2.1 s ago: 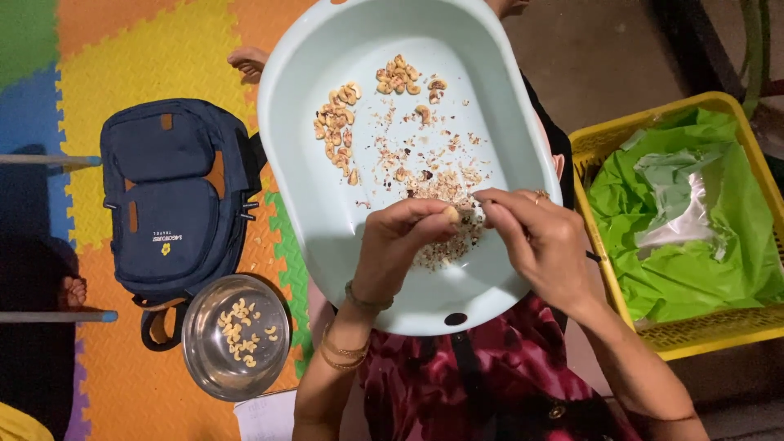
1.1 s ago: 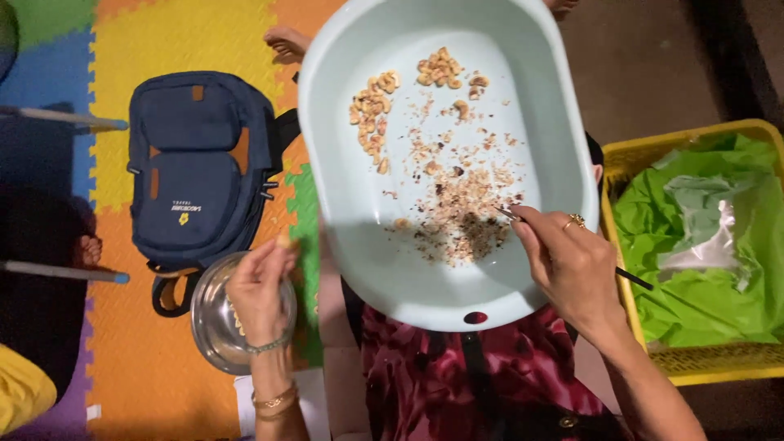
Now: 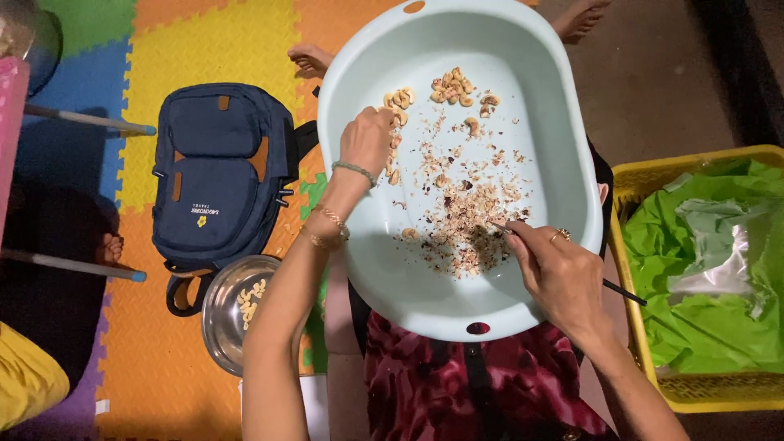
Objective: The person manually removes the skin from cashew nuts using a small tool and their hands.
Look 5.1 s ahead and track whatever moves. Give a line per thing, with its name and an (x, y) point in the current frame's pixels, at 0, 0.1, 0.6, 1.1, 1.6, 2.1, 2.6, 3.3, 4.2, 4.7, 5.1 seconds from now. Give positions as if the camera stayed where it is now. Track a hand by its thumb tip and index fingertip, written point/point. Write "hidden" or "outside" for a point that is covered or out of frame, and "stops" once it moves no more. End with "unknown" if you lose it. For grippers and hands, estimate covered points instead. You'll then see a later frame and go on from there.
small knife with thin black handle: (503, 228) (501, 229) (500, 227) (498, 228) (470, 228) (473, 232) (482, 232) (490, 226) (481, 230) (486, 221) (477, 229)
cashew nut with bits of skin: hidden hidden hidden (414, 169) (444, 218) (459, 218) (472, 221) (473, 216) (468, 220) (463, 218) (461, 217)
left hand: (377, 127)/(385, 127) (373, 125)/(381, 122) (372, 149)/(380, 146) (414, 181)/(417, 162) (438, 241)/(446, 209) (454, 237)/(462, 206) (468, 240)/(478, 207) (469, 236)/(476, 201) (464, 242)/(471, 209) (459, 241)/(465, 208) (459, 237)/(462, 203)
right hand: (513, 238)/(511, 230) (512, 239)/(511, 231) (512, 239)/(510, 231) (508, 238)/(503, 229) (479, 239)/(467, 226) (480, 241)/(466, 228) (494, 240)/(478, 228) (501, 230)/(485, 219) (488, 232)/(476, 226) (500, 230)/(487, 218) (493, 236)/(479, 227)

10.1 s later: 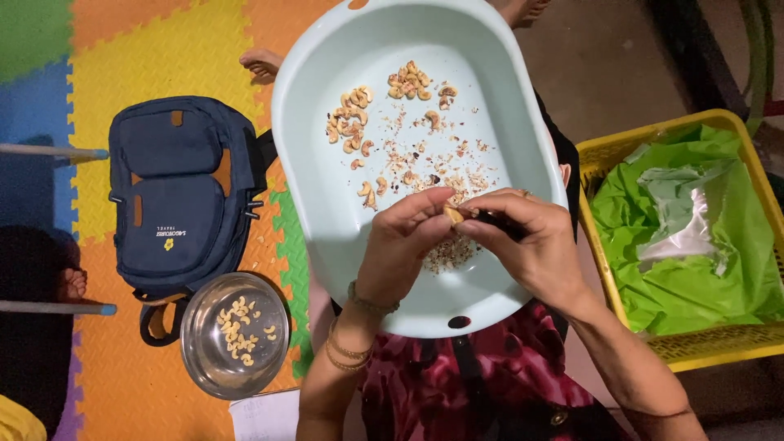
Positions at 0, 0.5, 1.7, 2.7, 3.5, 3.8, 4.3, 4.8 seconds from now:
small knife with thin black handle: (490, 219) (486, 212) (466, 213) (467, 213) (457, 202) (458, 211) (453, 213) (459, 211)
cashew nut with bits of skin: (453, 214) (453, 205) (454, 201) (452, 201) (446, 213) stops
left hand: (445, 224)/(450, 195) (441, 208)/(451, 186) (436, 204)/(447, 185) (443, 219)/(442, 190) (441, 232)/(441, 202) (437, 223)/(437, 195) stops
right hand: (461, 232)/(458, 214) (471, 216)/(467, 199) (481, 217)/(471, 205) (475, 215)/(472, 217) (469, 203)/(461, 202) (467, 216)/(456, 211) (464, 215)/(456, 215) (475, 213)/(461, 206)

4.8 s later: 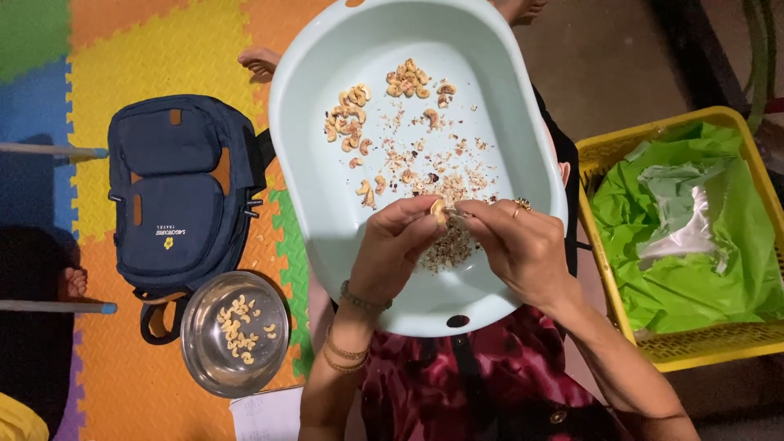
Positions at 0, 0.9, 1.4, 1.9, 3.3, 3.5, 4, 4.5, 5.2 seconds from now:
left hand: (429, 225)/(435, 199) (427, 221)/(435, 199) (431, 222)/(439, 199) (433, 223)/(440, 199) (443, 229)/(445, 199) (445, 230)/(448, 202) (444, 233)/(451, 206) (441, 230)/(449, 204) (438, 231)/(445, 203)

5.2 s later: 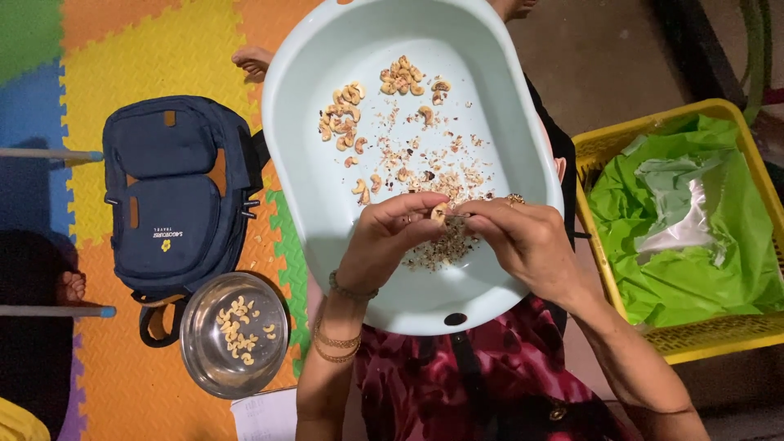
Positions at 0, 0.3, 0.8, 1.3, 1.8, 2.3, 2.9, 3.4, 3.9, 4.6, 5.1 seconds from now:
small knife with thin black handle: (461, 216) (460, 213) (458, 212) (465, 213) (461, 219) (480, 219) (470, 218) (479, 215) (462, 221) (460, 222) (459, 215)
left hand: (435, 228)/(442, 199) (432, 224)/(443, 200) (441, 232)/(445, 200) (440, 233)/(443, 204) (437, 221)/(436, 201) (435, 222)/(440, 206) (434, 228)/(441, 205) (444, 241)/(449, 209) (437, 237)/(444, 206) (438, 237)/(445, 206) (442, 227)/(449, 196)

